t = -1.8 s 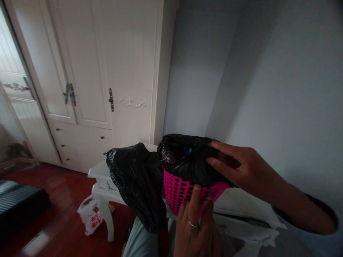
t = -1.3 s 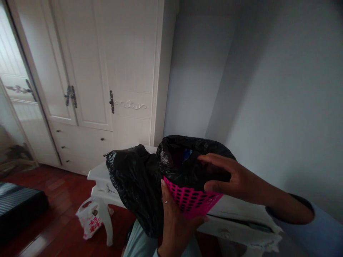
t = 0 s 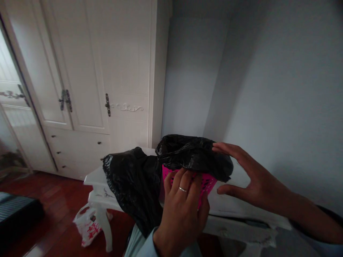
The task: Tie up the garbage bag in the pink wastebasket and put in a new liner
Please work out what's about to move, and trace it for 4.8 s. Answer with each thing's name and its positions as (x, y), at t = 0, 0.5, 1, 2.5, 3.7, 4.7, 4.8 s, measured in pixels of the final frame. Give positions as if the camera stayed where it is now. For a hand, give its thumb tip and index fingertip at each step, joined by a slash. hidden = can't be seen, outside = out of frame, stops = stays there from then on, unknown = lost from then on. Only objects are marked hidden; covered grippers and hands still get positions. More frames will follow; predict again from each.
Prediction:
pink perforated wastebasket: (203, 186) (196, 183) (198, 178) (200, 174) stops
filled black garbage bag: (193, 154) (195, 151) (201, 149) (195, 145) stops
left hand: (203, 193)/(204, 177) (194, 168)/(187, 168) (184, 163)/(180, 161) (163, 129)/(163, 128) (145, 139)/(145, 138) (153, 127)/(152, 126) (151, 131)/(151, 130)
right hand: (216, 187)/(217, 146) (218, 185)/(224, 165) (254, 144)/(251, 140) (221, 127)/(225, 130) (250, 151)/(250, 146) (240, 135)/(239, 133) (240, 140)/(240, 137)

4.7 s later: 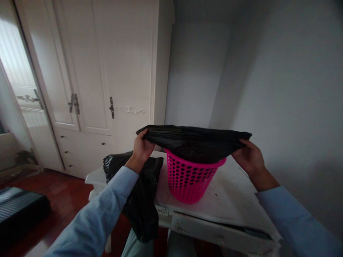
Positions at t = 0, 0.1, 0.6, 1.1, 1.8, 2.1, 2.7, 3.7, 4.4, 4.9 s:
filled black garbage bag: (194, 144) (193, 147) (196, 146) (194, 148) stops
left hand: (150, 129)/(150, 128) (148, 133)/(148, 132) (167, 131)/(171, 126) (176, 122)/(173, 125) (187, 138)/(186, 136) (189, 147)/(193, 142) (201, 128)/(197, 142) (186, 129)/(187, 129) (193, 131)/(191, 136) (188, 132)/(192, 129)
right hand: (238, 139)/(237, 136) (238, 144)/(238, 141) (232, 132)/(226, 134) (205, 127)/(204, 131) (196, 130)/(193, 128) (193, 131)/(188, 134) (189, 136)/(184, 127) (194, 129)/(194, 134) (189, 140)/(190, 130) (195, 135)/(192, 135)

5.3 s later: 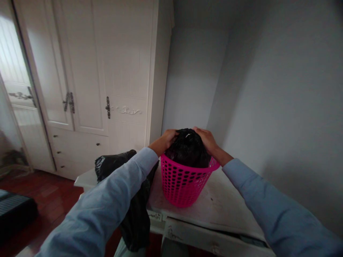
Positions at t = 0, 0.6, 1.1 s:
left hand: (180, 135)/(184, 131) (166, 129)/(164, 123) (172, 123)/(171, 118)
right hand: (192, 130)/(190, 132) (213, 135)/(216, 132) (214, 126)/(218, 125)

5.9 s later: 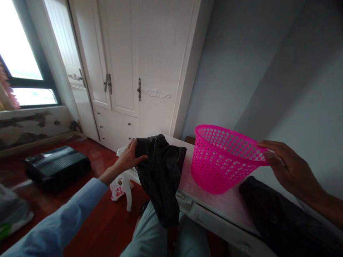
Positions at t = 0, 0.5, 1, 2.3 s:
empty black bin liner: (160, 173) (161, 179) (155, 164) (267, 99)
left hand: (146, 155)/(137, 138) (153, 138)/(150, 140) (121, 122)/(108, 104) (217, 66)/(213, 70)
right hand: (266, 154)/(258, 147) (176, 169)/(175, 146) (185, 121)/(183, 122) outside

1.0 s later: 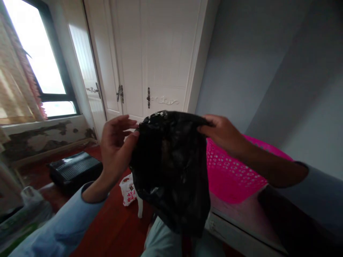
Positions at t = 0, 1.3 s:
empty black bin liner: (171, 171) (281, 104)
left hand: (140, 133)/(129, 117) (226, 75)/(222, 79)
right hand: (197, 129)/(196, 130) outside

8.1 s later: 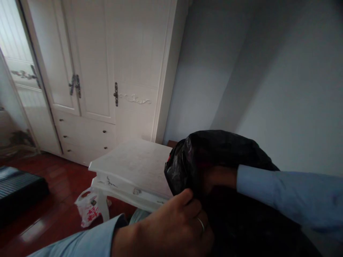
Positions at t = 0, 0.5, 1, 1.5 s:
empty black bin liner: (217, 175) (203, 171) (201, 162) (195, 156)
left hand: (209, 228)/(198, 231) (197, 225)/(187, 225) (188, 183)/(187, 186) (193, 170)/(194, 157)

